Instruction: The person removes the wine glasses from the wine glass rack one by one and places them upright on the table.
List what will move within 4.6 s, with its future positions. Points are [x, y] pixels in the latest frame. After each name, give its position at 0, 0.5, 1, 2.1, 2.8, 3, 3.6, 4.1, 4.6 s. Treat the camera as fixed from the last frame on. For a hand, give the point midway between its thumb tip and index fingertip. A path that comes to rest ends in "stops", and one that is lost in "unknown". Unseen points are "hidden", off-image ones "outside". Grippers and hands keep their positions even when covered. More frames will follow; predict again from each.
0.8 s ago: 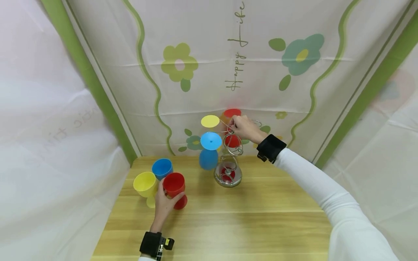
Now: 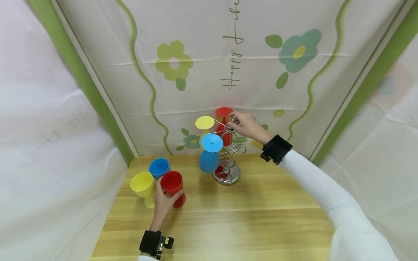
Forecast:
left hand: [171, 185] [166, 185] [168, 167] [219, 145] [212, 147] [210, 148] [208, 142] [217, 138] [222, 143]
right hand: [230, 121] [270, 119] [286, 174] [287, 197] [285, 198] [284, 198] unknown

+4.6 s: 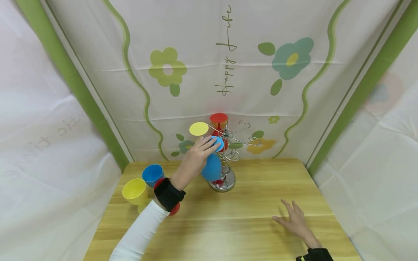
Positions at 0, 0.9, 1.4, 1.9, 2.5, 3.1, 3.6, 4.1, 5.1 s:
blue plastic wine glass: [212, 162] [214, 199] [206, 194] [204, 194] [208, 195] [213, 197] [214, 198] [215, 200] [275, 178]
left hand: [215, 149] [189, 179] [187, 201] [189, 207] [195, 207] [197, 208] [199, 209] [199, 210] [193, 204]
right hand: [279, 212] [278, 213] [280, 199] [261, 193] [231, 192] [222, 194] [220, 197] [220, 198] [281, 178]

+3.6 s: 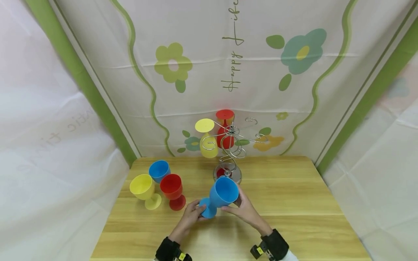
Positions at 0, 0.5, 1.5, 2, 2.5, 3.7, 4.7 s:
blue plastic wine glass: [220, 196] [221, 197] [281, 176] [297, 174] stops
left hand: [205, 206] [205, 206] [198, 201] [198, 198] [196, 185] [211, 127] [203, 122]
right hand: [226, 194] [226, 195] [289, 176] [303, 173] stops

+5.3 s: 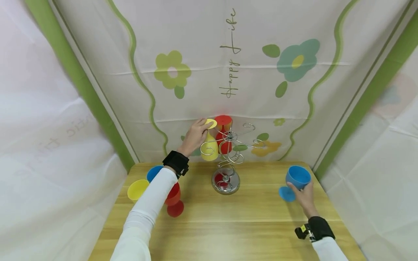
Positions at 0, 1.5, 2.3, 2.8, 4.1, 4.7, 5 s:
blue plastic wine glass: [295, 182] [296, 185] [280, 186] stops
yellow plastic wine glass: [209, 144] [202, 179] [211, 187] [211, 182] [249, 194] [296, 204] [302, 202]
left hand: [209, 125] [183, 154] [193, 181] [198, 186] [204, 188] [187, 179] [184, 182]
right hand: [300, 180] [301, 183] [311, 179] [264, 189] [258, 190] [307, 200] [316, 198]

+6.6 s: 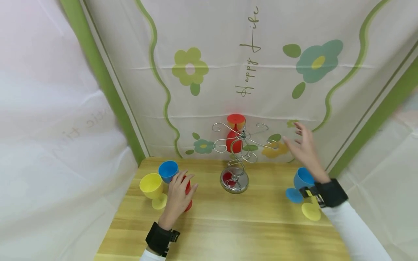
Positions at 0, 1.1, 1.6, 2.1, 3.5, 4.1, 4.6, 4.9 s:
red plastic wine glass: [234, 137] [234, 137] [234, 137] [232, 137] [217, 151] stops
left hand: [195, 182] [195, 184] [196, 185] [197, 184] [198, 181] [216, 141] [221, 136] [222, 137]
right hand: [291, 130] [243, 133] [243, 134] [245, 131] [244, 129] [282, 137] [312, 174] [311, 179]

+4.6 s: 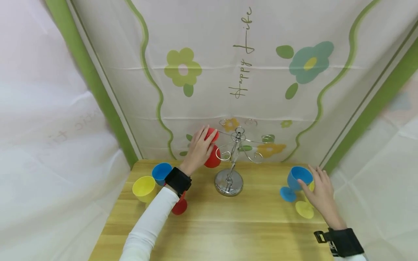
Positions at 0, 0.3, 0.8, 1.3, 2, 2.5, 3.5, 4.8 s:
red plastic wine glass: [212, 152] [211, 153] [209, 154] [209, 155] [210, 152] [214, 151] [216, 156] [216, 171]
left hand: [215, 138] [216, 139] [213, 140] [211, 139] [211, 133] [216, 134] [221, 142] [199, 150]
right hand: [305, 174] [305, 179] [307, 187] [311, 190] [312, 194] [314, 195] unknown

